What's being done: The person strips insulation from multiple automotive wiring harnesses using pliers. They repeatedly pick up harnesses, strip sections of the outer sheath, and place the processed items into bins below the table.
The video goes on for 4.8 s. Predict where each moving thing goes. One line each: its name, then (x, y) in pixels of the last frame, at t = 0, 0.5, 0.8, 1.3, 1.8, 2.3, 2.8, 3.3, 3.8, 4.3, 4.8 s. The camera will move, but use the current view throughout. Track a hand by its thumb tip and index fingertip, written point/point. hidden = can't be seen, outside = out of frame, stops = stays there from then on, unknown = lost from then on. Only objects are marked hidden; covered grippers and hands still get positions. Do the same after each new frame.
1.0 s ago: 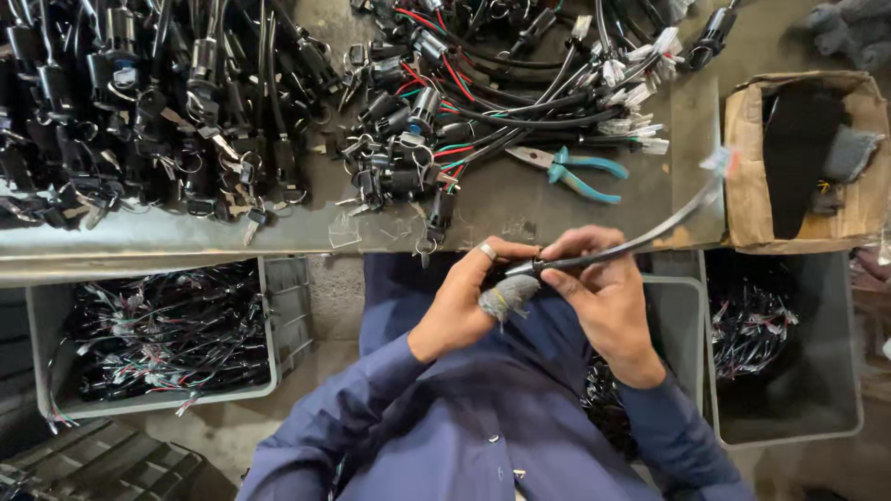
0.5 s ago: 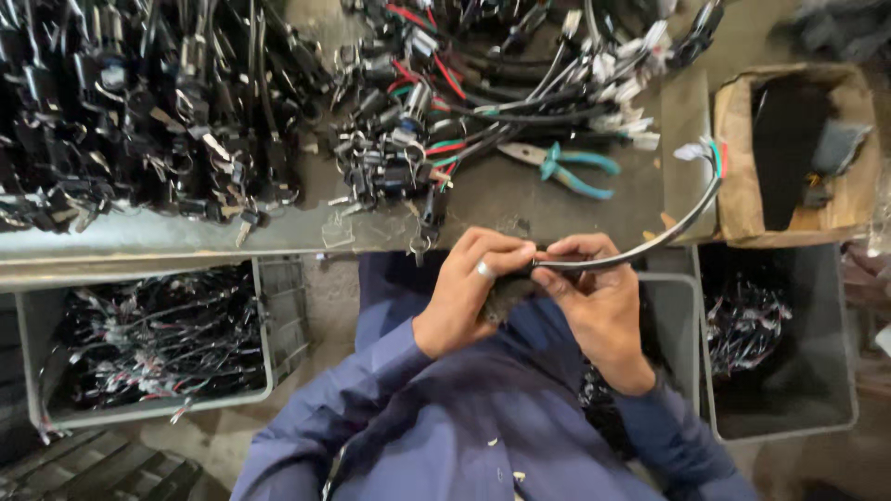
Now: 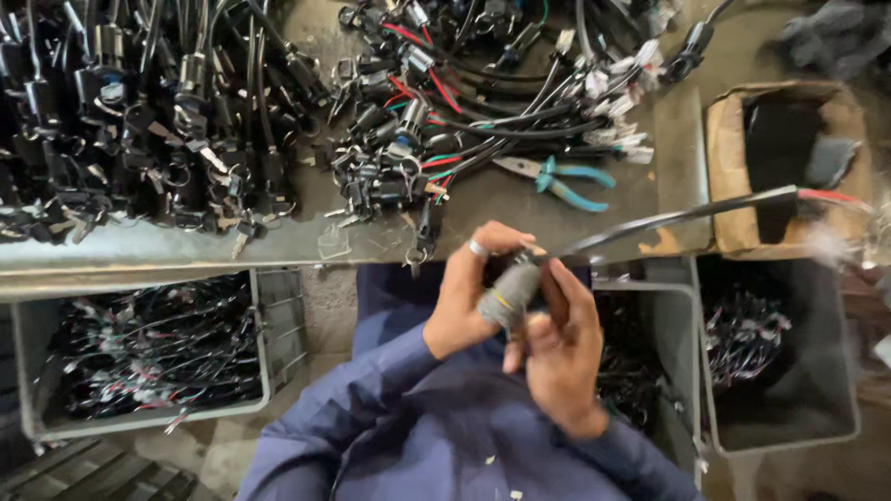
black cable harness with ignition switch: (647, 224) (553, 217) (592, 240) (578, 224) (527, 179) (567, 224) (517, 188) (504, 192) (508, 192) (504, 205) (523, 210)
teal-handled pliers: (547, 174) (547, 174) (547, 174) (547, 174) (585, 231) (539, 283) (536, 288) (523, 290) (506, 301) (505, 308) (518, 295)
left hand: (523, 283)/(521, 247) (521, 285)/(518, 242) (548, 308)/(545, 262) (520, 268)/(520, 247) (490, 235)/(493, 230) (503, 294)/(515, 253) (491, 288)/(492, 255) (488, 288)/(480, 273) (455, 299)/(452, 263) (466, 299)/(460, 267) (488, 319)/(486, 269)
right hand: (546, 304)/(558, 263) (512, 311)/(514, 269) (540, 313)/(537, 298) (512, 286)/(511, 263) (561, 266)/(582, 232) (545, 306)/(535, 269) (549, 311)/(534, 264) (545, 309)/(524, 275) (518, 311)/(515, 293) (507, 324)/(503, 298) (525, 307)/(512, 285)

